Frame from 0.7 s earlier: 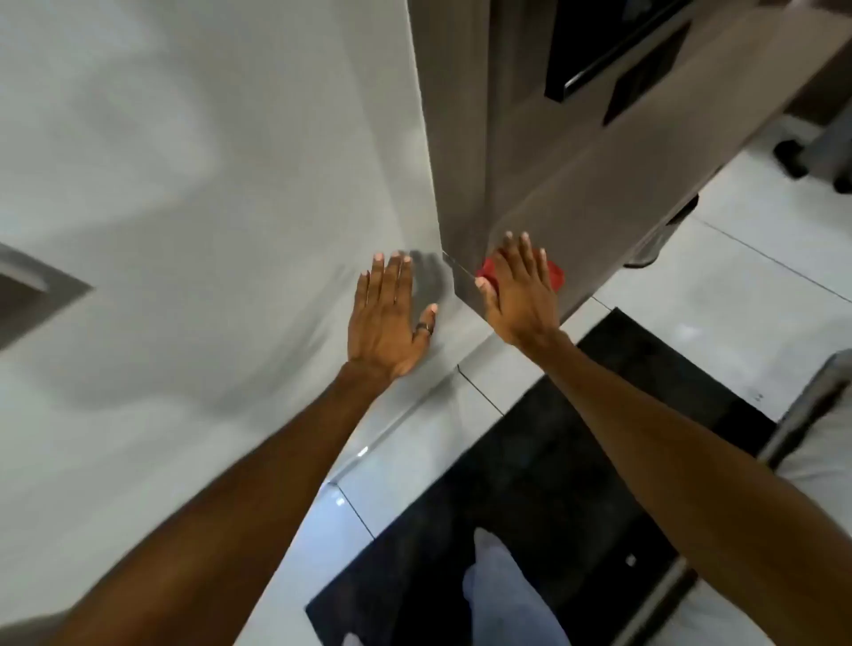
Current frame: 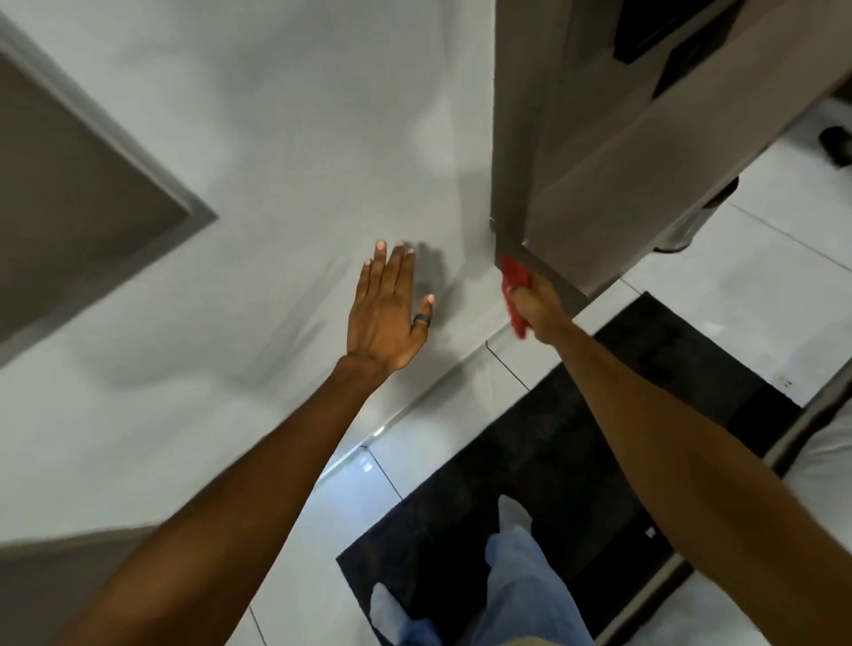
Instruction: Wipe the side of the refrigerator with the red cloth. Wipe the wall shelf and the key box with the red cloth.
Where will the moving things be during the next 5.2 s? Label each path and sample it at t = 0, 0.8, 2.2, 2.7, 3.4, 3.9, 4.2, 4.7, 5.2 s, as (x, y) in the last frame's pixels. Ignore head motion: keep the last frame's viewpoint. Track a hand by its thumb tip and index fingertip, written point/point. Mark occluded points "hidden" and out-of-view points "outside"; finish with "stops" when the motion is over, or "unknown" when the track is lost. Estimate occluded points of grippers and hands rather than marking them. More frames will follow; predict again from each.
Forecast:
red cloth: (515, 293) outside outside outside outside outside outside outside outside
left hand: (429, 293)/(403, 248) outside outside outside outside outside outside outside outside
right hand: (511, 289)/(514, 274) outside outside outside outside outside outside outside outside

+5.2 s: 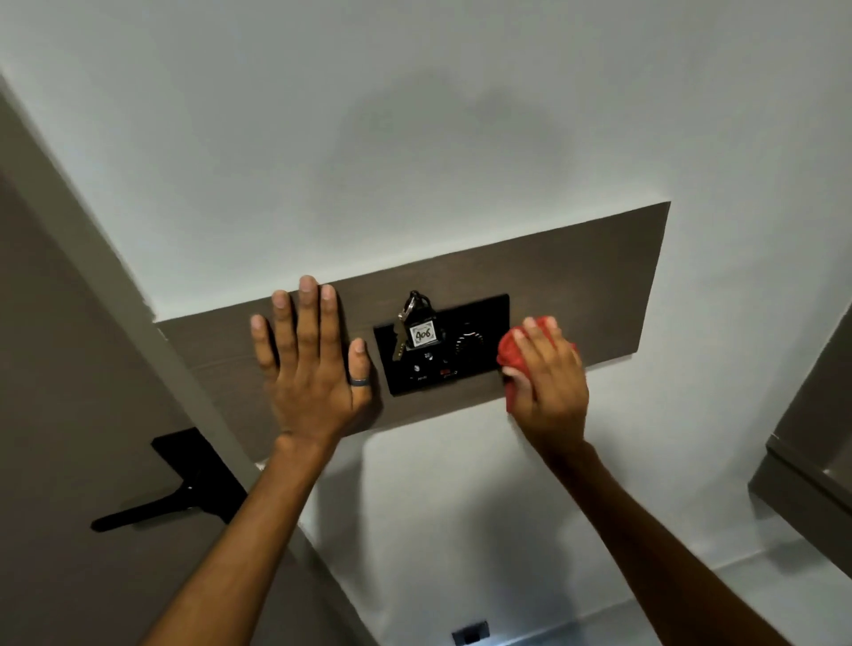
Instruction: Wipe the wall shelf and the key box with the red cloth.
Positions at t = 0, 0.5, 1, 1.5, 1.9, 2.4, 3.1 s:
red cloth: (530, 354) (427, 350) (431, 363) (429, 369) (477, 357) (498, 314) (635, 407)
left hand: (349, 334)/(310, 287) (346, 336)/(311, 288) (346, 335)/(311, 288) (346, 337)/(310, 288) (347, 337)/(311, 287) (355, 331)/(323, 282) (603, 418)/(585, 363)
right hand: (517, 354)/(525, 323) (402, 365)/(420, 316) (404, 371)/(412, 327) (411, 375)/(425, 327) (468, 352)/(480, 306) (476, 321)/(480, 272) (634, 388)/(635, 360)

